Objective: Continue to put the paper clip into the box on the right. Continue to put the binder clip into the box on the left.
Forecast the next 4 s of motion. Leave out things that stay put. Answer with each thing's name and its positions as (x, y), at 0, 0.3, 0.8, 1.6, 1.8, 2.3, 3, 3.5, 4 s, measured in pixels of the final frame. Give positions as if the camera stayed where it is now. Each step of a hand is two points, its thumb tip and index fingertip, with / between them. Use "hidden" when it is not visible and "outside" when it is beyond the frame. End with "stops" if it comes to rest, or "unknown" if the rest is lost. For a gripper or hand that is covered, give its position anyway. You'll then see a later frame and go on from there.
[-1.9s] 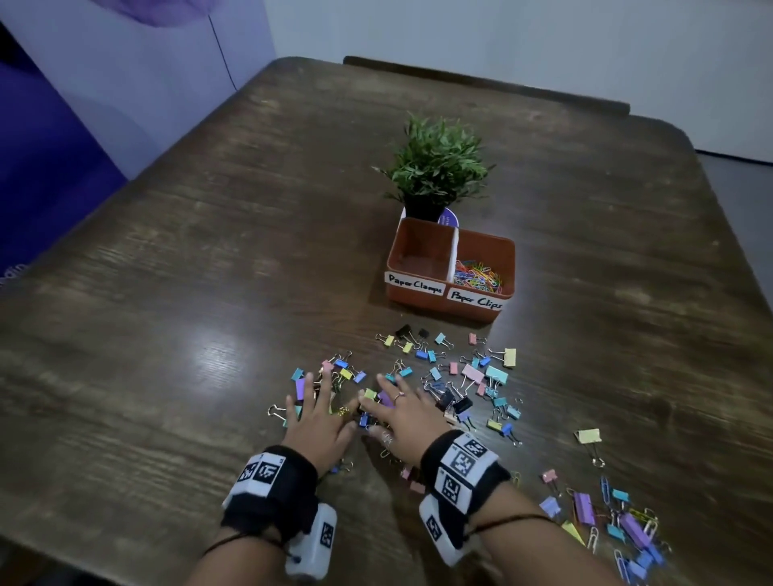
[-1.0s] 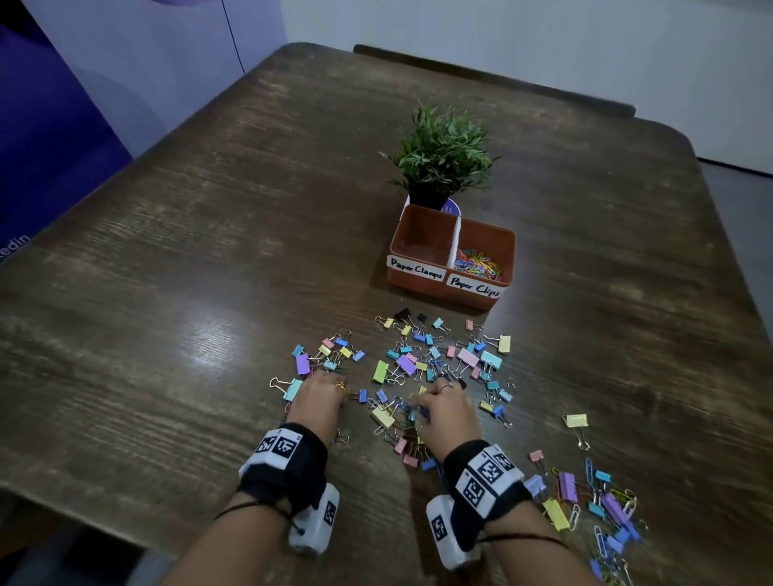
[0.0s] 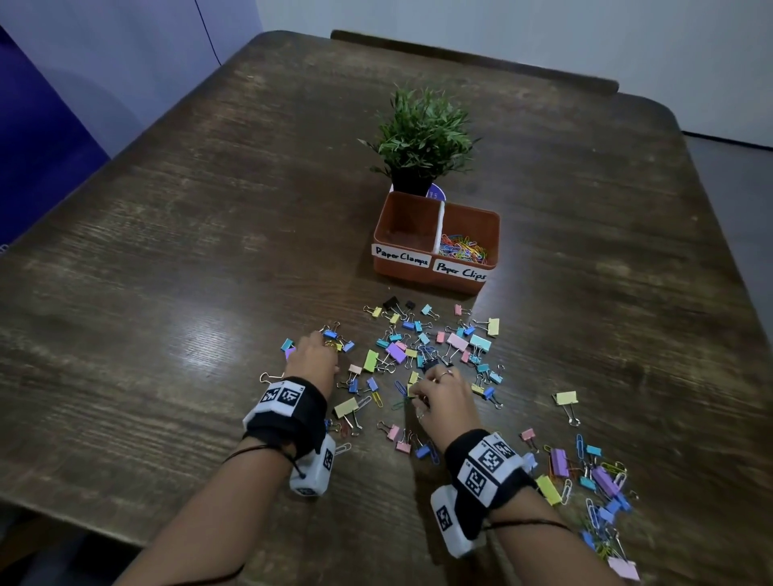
left hand: (334, 361)/(329, 358) (357, 376)/(368, 365) (382, 397)/(374, 381) (347, 394)/(341, 395) (335, 421)/(331, 421) (341, 442)/(332, 435) (391, 334)/(386, 340) (452, 242)/(449, 232) (352, 352)/(359, 340)
right hand: (411, 394)/(407, 381) (395, 391)/(398, 378) (412, 401)/(411, 385) (371, 407)/(364, 399) (369, 401)/(365, 389) (397, 417)/(393, 389) (469, 290)/(466, 296) (476, 244)/(471, 236) (417, 328)/(411, 318)

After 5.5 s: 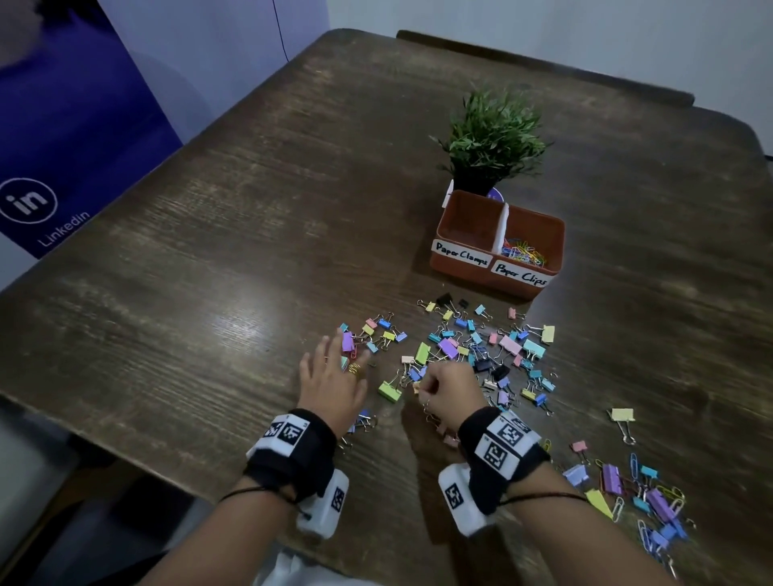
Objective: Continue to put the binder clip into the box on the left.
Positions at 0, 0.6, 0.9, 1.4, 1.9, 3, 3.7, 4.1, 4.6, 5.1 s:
large teal binder clip: (339, 366) (339, 366) (330, 358) (306, 346) (299, 345) stops
red paper clip: (333, 374) (333, 374) (333, 374) (333, 374) (370, 372) (420, 331) (523, 260) hidden hidden hidden
left hand: (366, 376)/(369, 355) (337, 337)/(333, 326) (335, 355)/(328, 350) (307, 352)/(310, 334) (318, 385)/(323, 383) (372, 344)/(373, 350) (517, 252)/(519, 244) (393, 368)/(395, 359) (394, 374)/(394, 369) (525, 220)/(530, 220)
right hand: (422, 392)/(421, 397) (369, 351)/(357, 345) (363, 356)/(354, 344) (352, 356)/(350, 349) (379, 366)/(370, 350) (429, 336)/(423, 331) (540, 261)/(537, 249) (489, 364)/(490, 338) (514, 389)/(498, 359) (523, 391)/(516, 374)

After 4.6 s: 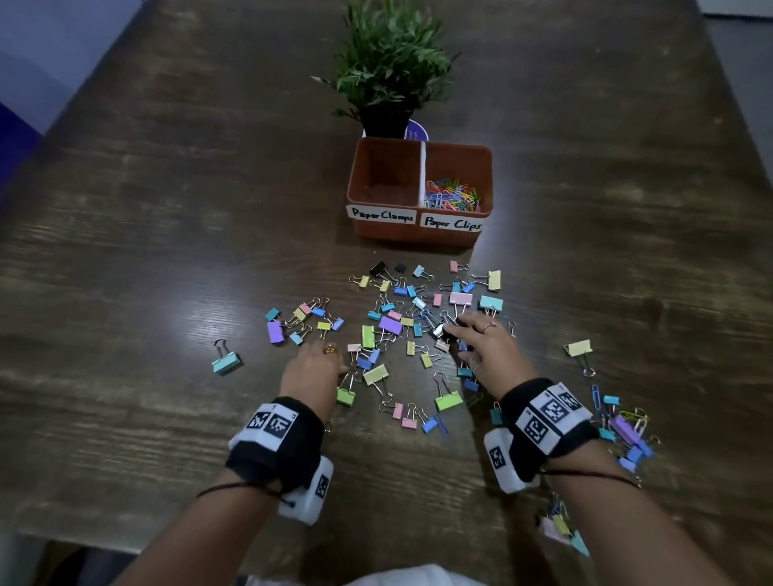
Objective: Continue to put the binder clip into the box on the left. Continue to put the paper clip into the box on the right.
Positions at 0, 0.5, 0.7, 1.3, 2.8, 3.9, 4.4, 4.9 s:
left hand: (338, 367)/(338, 360) (438, 162)/(446, 159) (437, 205)/(454, 194) (456, 439)/(456, 417) (495, 400)/(483, 394) (514, 442)/(515, 423) (488, 342)/(492, 347) (443, 178)/(445, 175)
right hand: (466, 350)/(445, 322) (473, 352)/(464, 335) (483, 389)/(480, 378) (509, 411)/(506, 412) (555, 424)/(535, 413) (549, 440)/(541, 429) (552, 360)/(538, 357) (469, 184)/(468, 176)

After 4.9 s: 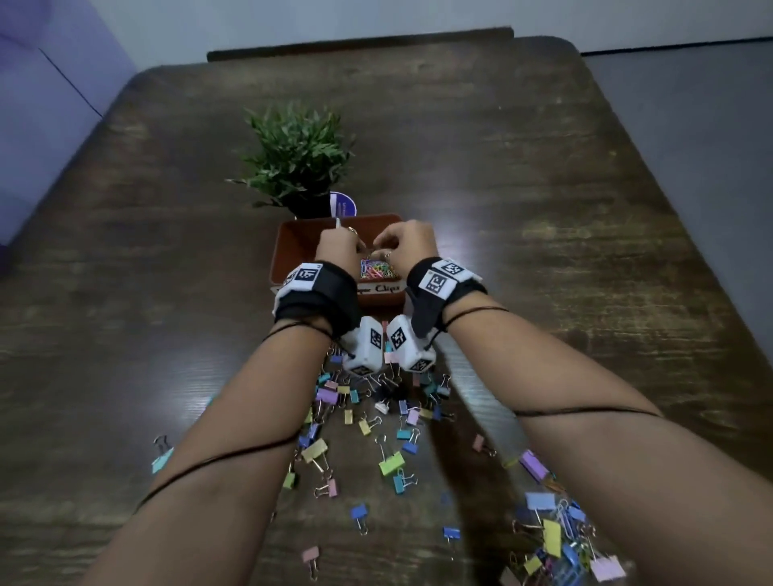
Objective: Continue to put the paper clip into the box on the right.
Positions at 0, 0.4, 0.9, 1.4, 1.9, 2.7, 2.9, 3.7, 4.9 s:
large yellow binder clip: (552, 538) (552, 538) (552, 538) (553, 546) (457, 473) (450, 477) stops
large light blue binder clip: (540, 500) (540, 500) (540, 500) (542, 502) (454, 452) (445, 447) stops
white paper clip: hidden hidden hidden hidden hidden (534, 523) (534, 523) (554, 522) (468, 349)
blue paper clip: hidden hidden hidden hidden hidden hidden hidden (497, 516) (403, 358)
left hand: (355, 251)/(359, 246) (385, 318)/(391, 297) (448, 501)/(460, 503) (532, 553)/(557, 523) (452, 513)/(469, 474) (527, 559)/(533, 539) (541, 574)/(555, 547) (481, 517)/(495, 494) (387, 362)/(398, 363)
right hand: (378, 253)/(377, 245) (420, 303)/(415, 280) (568, 516)/(560, 495) (573, 577)/(576, 522) (606, 550)/(574, 520) (559, 509)/(540, 496) (570, 513)/(550, 490) (566, 525)/(544, 501) (474, 353)/(466, 346)

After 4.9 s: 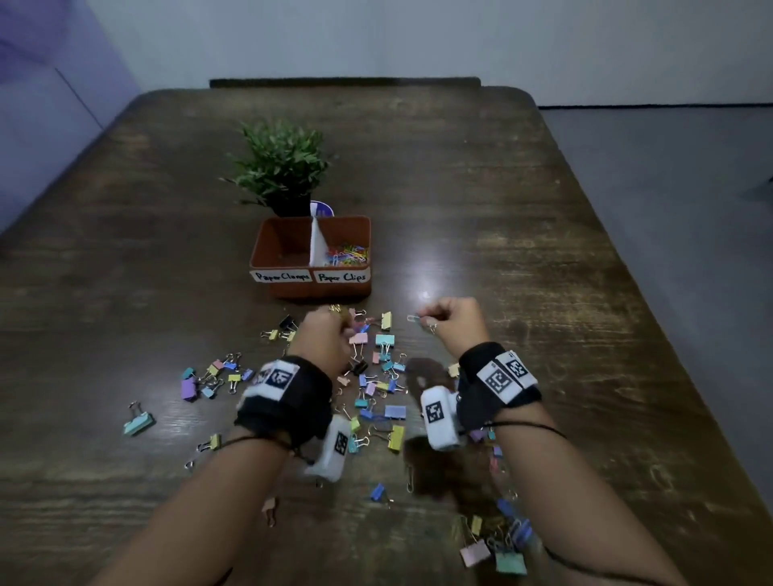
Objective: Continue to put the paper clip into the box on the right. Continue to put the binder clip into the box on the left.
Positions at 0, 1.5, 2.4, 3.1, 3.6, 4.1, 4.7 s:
left hand: (345, 329)/(355, 331) (464, 554)/(459, 486) (475, 518)/(476, 490) (493, 498)/(491, 482) (496, 512)/(504, 491) (505, 515)/(504, 505) (503, 497)/(508, 495)
right hand: (422, 325)/(413, 316) (500, 520)/(497, 494) (554, 505)/(526, 478) (555, 504)/(533, 471) (545, 509)/(531, 490) (543, 514)/(535, 504) (549, 519)/(533, 489)

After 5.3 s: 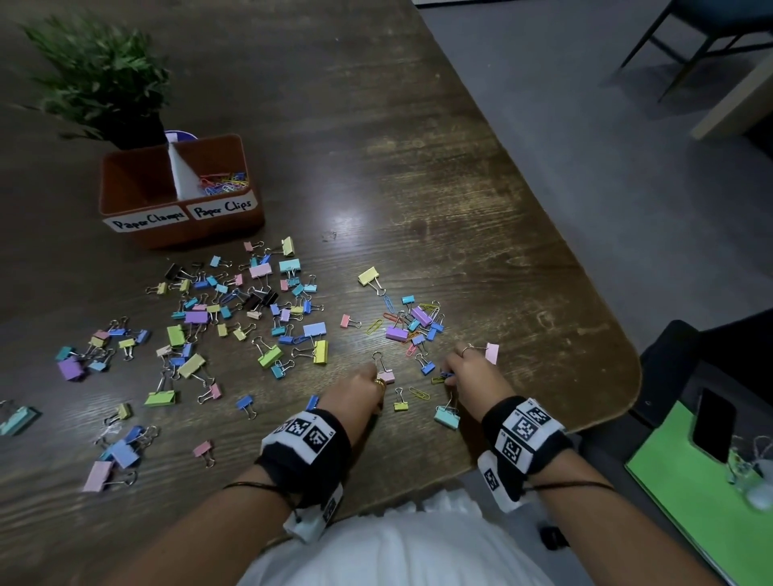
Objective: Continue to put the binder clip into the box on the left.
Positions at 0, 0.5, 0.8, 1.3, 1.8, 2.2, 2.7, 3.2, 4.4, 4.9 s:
mint binder clip: (447, 417) (447, 417) (447, 417) (447, 417) (447, 417) (447, 417) (447, 417) (445, 420) (313, 351) (301, 348)
left hand: (371, 401)/(373, 397) (375, 402)/(371, 385) (364, 400)/(371, 386) (336, 364)/(351, 372) (202, 168)/(204, 169) (195, 153)/(190, 155) (281, 303)/(291, 293) (411, 401)/(408, 394) (320, 354)/(311, 346) (364, 421)/(366, 389)
right hand: (453, 375)/(443, 368) (434, 387)/(427, 380) (417, 387)/(414, 381) (408, 351)/(404, 349) (258, 187)/(260, 195) (209, 180)/(212, 166) (357, 288)/(351, 281) (453, 429)/(446, 403) (434, 395)/(426, 394) (415, 380)/(408, 377)

